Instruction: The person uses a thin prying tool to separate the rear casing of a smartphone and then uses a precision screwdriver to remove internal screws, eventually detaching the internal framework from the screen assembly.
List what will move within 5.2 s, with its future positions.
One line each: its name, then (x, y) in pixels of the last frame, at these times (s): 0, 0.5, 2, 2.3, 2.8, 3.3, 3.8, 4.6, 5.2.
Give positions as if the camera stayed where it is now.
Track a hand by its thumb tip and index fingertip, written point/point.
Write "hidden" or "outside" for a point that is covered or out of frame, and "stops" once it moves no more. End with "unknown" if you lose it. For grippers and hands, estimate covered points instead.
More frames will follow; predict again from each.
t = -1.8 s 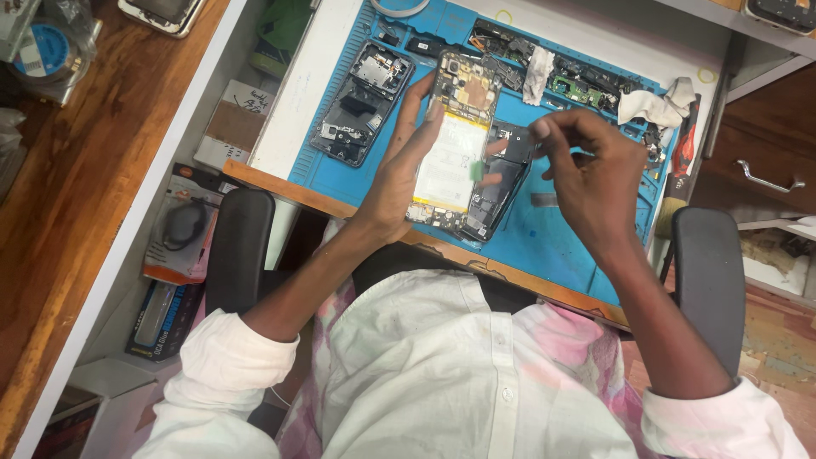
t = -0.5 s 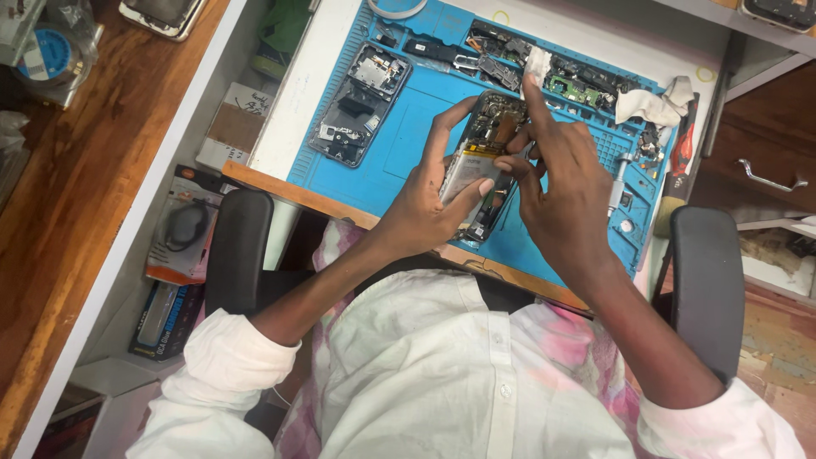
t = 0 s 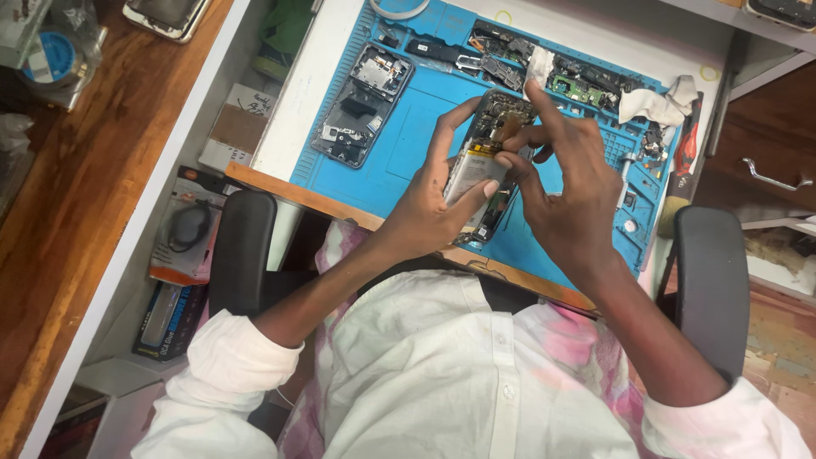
opened smartphone with white battery: (481, 166) (480, 169) (479, 171) (479, 175) (478, 172) (482, 177) (485, 183) (483, 182) (474, 167)
phone motherboard: (505, 122) (498, 129) (504, 127) (506, 133) (500, 126) (508, 131) (510, 141) (510, 137) (493, 120)
left hand: (494, 183)/(475, 102) (486, 189)/(479, 105) (485, 188)/(477, 109) (487, 196)/(485, 115) (494, 190)/(475, 108) (492, 194)/(483, 113) (494, 201)/(496, 121) (487, 198)/(492, 120) (489, 181)/(471, 94)
right hand: (501, 152)/(534, 91) (505, 157)/(522, 89) (485, 167)/(559, 99) (490, 165)/(545, 88) (492, 163)/(527, 98) (494, 160)/(555, 95) (513, 158)/(551, 90) (499, 159)/(534, 115) (533, 140)/(580, 82)

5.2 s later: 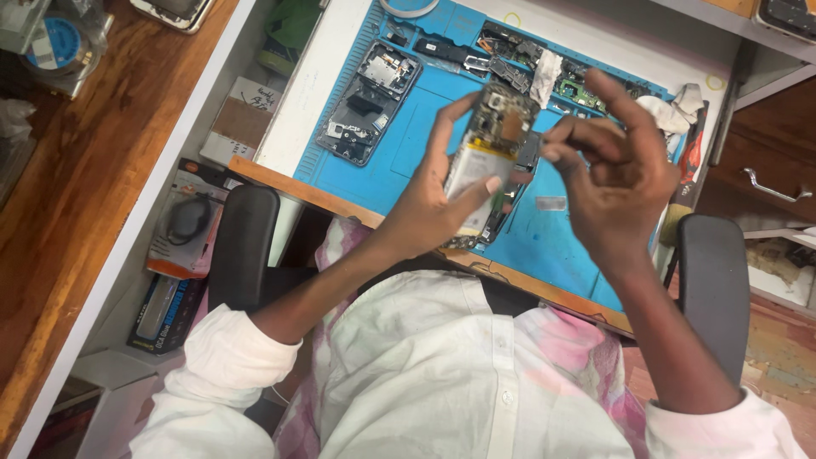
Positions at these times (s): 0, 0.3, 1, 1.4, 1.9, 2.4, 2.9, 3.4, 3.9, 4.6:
opened smartphone with white battery: (483, 167) (449, 137) (482, 170) (491, 187) (491, 186) (489, 186) (477, 169) (451, 147) (494, 192) (494, 201)
phone motherboard: (504, 120) (455, 80) (506, 124) (518, 139) (517, 137) (512, 139) (496, 120) (460, 93) (518, 148) (518, 163)
left hand: (497, 182)/(482, 93) (462, 143)/(429, 64) (495, 176)/(482, 96) (509, 197)/(506, 118) (508, 193)/(504, 118) (509, 193)/(503, 121) (489, 173)/(474, 98) (467, 145)/(435, 74) (513, 200)/(515, 127) (515, 210)/(519, 137)
right hand: (544, 142)/(593, 84) (519, 173)/(523, 126) (545, 135)/(571, 96) (518, 153)/(553, 93) (519, 149)/(558, 98) (519, 150)/(543, 99) (530, 149)/(559, 96) (506, 186)/(501, 152) (525, 145)/(575, 88) (527, 150)/(541, 97)

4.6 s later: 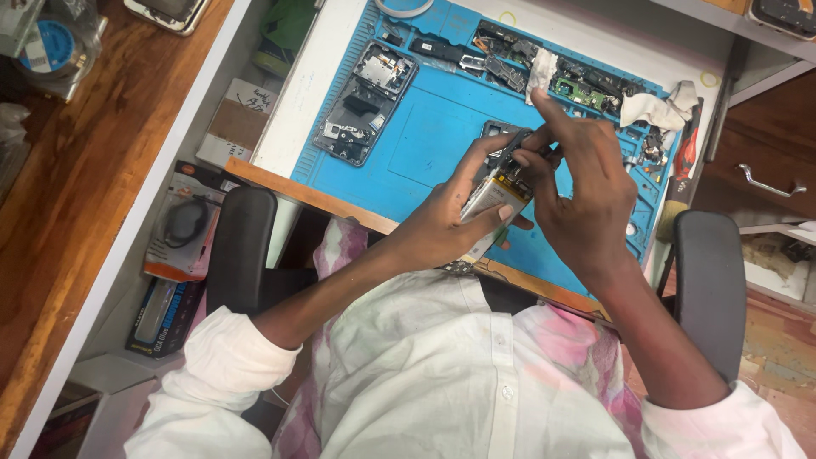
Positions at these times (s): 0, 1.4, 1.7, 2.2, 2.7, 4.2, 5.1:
opened smartphone with white battery: (492, 200) (492, 204) (476, 183) (469, 165) (492, 170) (499, 171) (467, 163)
phone motherboard: (516, 162) (519, 172) (504, 138) (488, 109) (513, 129) hidden (481, 106)
left hand: (514, 209)/(517, 137) (507, 212)/(511, 142) (491, 188)/(488, 117) (486, 168)/(467, 90) (501, 180)/(491, 103) (500, 188)/(511, 133) (484, 170)/(455, 79)
right hand: (525, 149)/(538, 96) (529, 151)/(523, 127) (552, 134)/(559, 99) (529, 169)/(520, 136) (541, 135)/(585, 71) (536, 142)/(557, 84) (507, 184)/(508, 164)

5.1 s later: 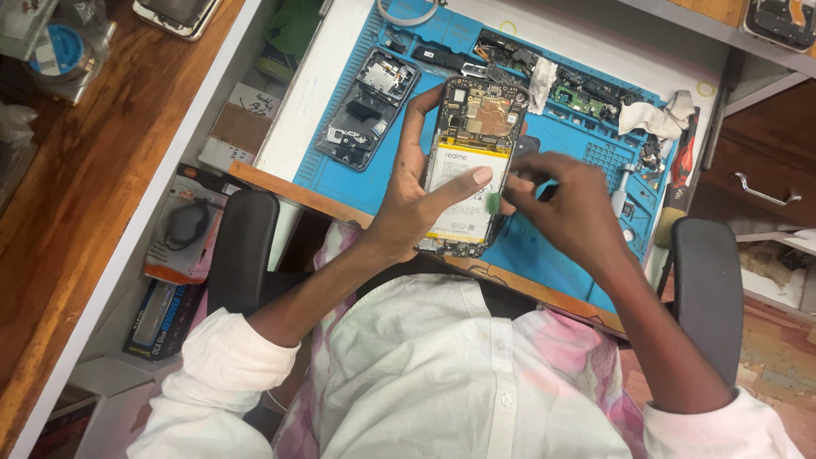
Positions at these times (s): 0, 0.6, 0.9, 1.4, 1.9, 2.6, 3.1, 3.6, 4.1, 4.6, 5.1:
opened smartphone with white battery: (469, 170) (470, 178) (480, 186) (474, 207) (464, 228) (468, 233) (465, 232) (463, 228) (469, 210) stops
phone motherboard: (483, 113) (480, 124) (487, 128) (475, 151) (459, 175) (460, 179) (454, 176) (454, 170) (474, 153) (475, 154) (477, 160)
left hand: (486, 176)/(458, 87) (477, 154)/(445, 97) (481, 149)/(461, 109) (484, 156)/(483, 135) (483, 173)/(470, 157) (489, 177)/(484, 140) (488, 180)/(469, 162) (477, 168)/(465, 162) (451, 130)/(448, 118) (457, 140)/(462, 126) (467, 151)/(470, 140)
right hand: (507, 189)/(509, 170) (475, 202)/(474, 156) (482, 200)/(484, 157) (469, 219)/(474, 198) (458, 238)/(467, 189) (459, 238)/(473, 205) (458, 237)/(469, 204) (455, 237)/(466, 195) (470, 223)/(476, 178) (472, 222)/(480, 171) (466, 227)/(488, 167)

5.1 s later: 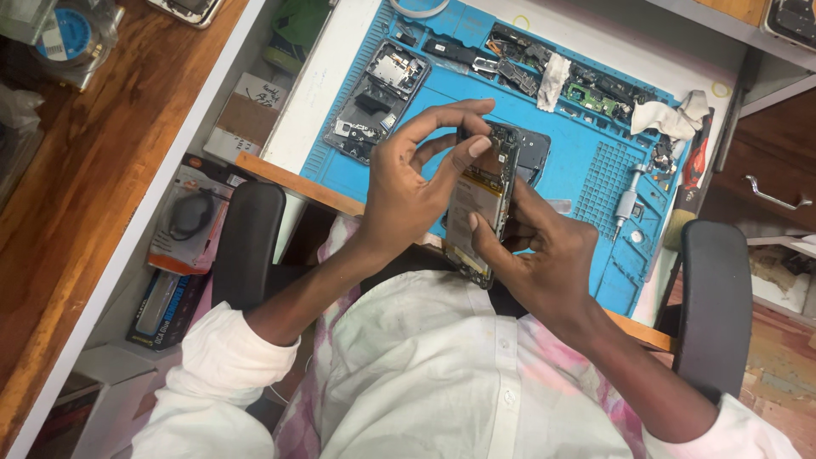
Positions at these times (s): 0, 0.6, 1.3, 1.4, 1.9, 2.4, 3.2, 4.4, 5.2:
opened smartphone with white battery: (481, 204) (487, 214) (494, 203) (491, 198) (488, 198) (493, 197) (517, 171) (534, 111) (521, 111)
phone motherboard: (491, 153) (486, 159) (486, 157) (484, 151) (485, 140) (488, 137) (412, 81) (454, 161) (450, 170)
left hand: (482, 144)/(484, 132) (510, 181)/(489, 135) (512, 181)/(481, 131) (501, 167)/(476, 128) (478, 147)/(480, 116) (476, 151)/(485, 133) (420, 90)/(405, 59) (492, 161)/(498, 157) (485, 158)/(494, 156)
right hand: (476, 221)/(500, 161) (479, 224)/(502, 170) (490, 209)/(508, 172) (486, 208)/(502, 163) (494, 203)/(510, 145) (498, 198)/(512, 144) (545, 162)/(546, 122) (560, 197)/(581, 87) (566, 187)/(550, 104)

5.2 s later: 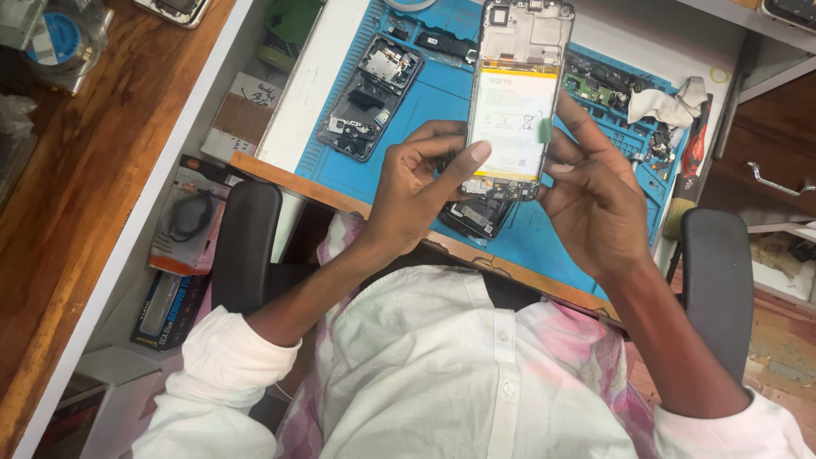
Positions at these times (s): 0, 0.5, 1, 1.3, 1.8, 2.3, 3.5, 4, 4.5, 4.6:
opened smartphone with white battery: (518, 101) (517, 103) (517, 103) (514, 103) (513, 102) (509, 103) (501, 110) stops
left hand: (481, 151)/(491, 148) (480, 153)/(489, 151) (482, 160)/(492, 147) (480, 157)/(490, 146) (490, 167)/(491, 143) (493, 187)/(486, 140) (485, 198)/(489, 147) stops
right hand: (565, 179)/(548, 93) (529, 184)/(547, 92) (519, 197)/(548, 93) (528, 197)/(545, 95) (520, 194)/(547, 92) (515, 197)/(550, 88) (507, 198)/(546, 95) stops

